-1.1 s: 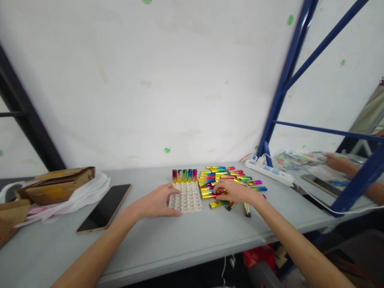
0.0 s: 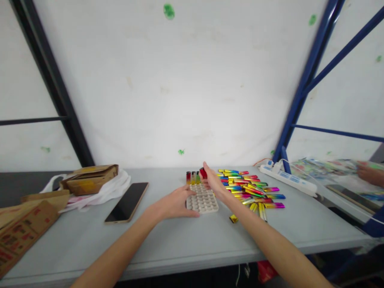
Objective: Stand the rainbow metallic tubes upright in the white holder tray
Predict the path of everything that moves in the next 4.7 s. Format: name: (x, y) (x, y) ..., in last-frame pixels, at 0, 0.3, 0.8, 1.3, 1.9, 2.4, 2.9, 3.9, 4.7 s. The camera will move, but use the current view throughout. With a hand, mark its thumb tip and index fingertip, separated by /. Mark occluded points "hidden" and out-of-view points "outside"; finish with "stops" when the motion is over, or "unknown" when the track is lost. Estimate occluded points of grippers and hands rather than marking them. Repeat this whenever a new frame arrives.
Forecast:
red and gold metallic tube: (203, 175) (203, 181) (193, 180) (189, 184) stops
blue and gold metallic tube: hidden hidden hidden hidden hidden (221, 180) (220, 181) (221, 187) (204, 179)
right hand: (202, 164)/(202, 178) (201, 172)/(205, 183) (193, 176)/(192, 181) (187, 181)/(188, 180) (196, 178)/(201, 182) (227, 192)/(226, 191) (227, 195)/(226, 193) (225, 188)/(224, 184) (202, 173)/(205, 181)

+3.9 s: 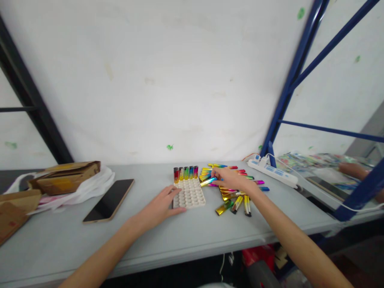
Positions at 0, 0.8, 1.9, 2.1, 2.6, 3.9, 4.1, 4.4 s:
blue and gold metallic tube: (209, 182) (192, 174) (188, 176) stops
red and gold metallic tube: hidden hidden hidden hidden hidden (213, 156) (198, 160) (189, 174)
right hand: (213, 183)/(212, 179) (189, 168)/(193, 177) (187, 174)/(191, 178) (187, 175)/(190, 178) (187, 173)/(193, 175) (211, 153)/(210, 157) (198, 154)/(195, 160) (189, 164)/(190, 175)

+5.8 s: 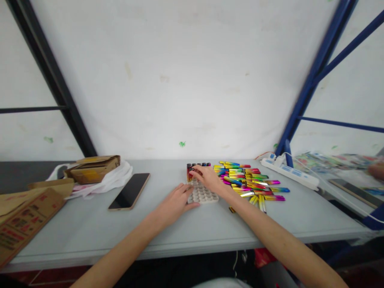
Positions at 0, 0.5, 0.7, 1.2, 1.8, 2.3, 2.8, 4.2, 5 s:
red and gold metallic tube: hidden hidden hidden hidden hidden (256, 183) (240, 159) (195, 173) (190, 177)
right hand: (191, 173)/(191, 175) (189, 175)/(188, 175) (189, 172)/(189, 173) (188, 173)/(189, 173) (212, 164)/(213, 169) (255, 188)/(251, 184) (238, 157)/(235, 156) (196, 164)/(194, 173) (191, 175)/(189, 175)

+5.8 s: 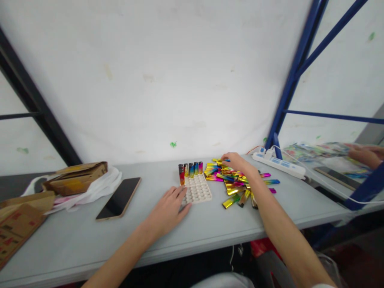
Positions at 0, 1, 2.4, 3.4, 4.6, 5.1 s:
gold metallic tube: hidden (225, 169) (198, 171) (187, 172) stops
right hand: (223, 162)/(221, 161) (227, 170)/(226, 171) (196, 163)/(201, 173) (185, 169)/(187, 169) (213, 176)/(213, 176) (211, 163)/(213, 170)

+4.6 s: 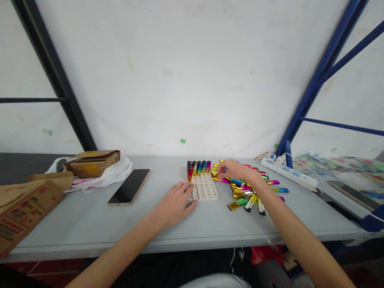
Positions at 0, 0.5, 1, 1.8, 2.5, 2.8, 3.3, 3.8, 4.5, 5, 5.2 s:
magenta and gold metallic tube: (220, 170) (220, 166) (214, 166) (213, 167) (209, 168) stops
right hand: (219, 176)/(219, 176) (219, 163)/(220, 170) (211, 157)/(210, 164) (212, 156)/(207, 170) (209, 166)/(209, 167) (208, 167)/(211, 168) (215, 169)/(216, 169) (200, 168)/(199, 162) (205, 166)/(204, 163) (206, 162)/(205, 157) (219, 169)/(218, 168)

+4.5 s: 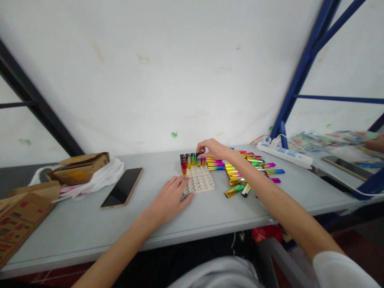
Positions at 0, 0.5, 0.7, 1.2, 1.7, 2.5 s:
blue and gold metallic tube: hidden hidden (214, 157) (215, 157) (209, 157) (203, 162)
right hand: (198, 158)/(198, 155) (200, 154)/(198, 149) (214, 159)/(213, 158) (214, 156)/(214, 160) (204, 145)/(204, 154) (200, 153)/(205, 166)

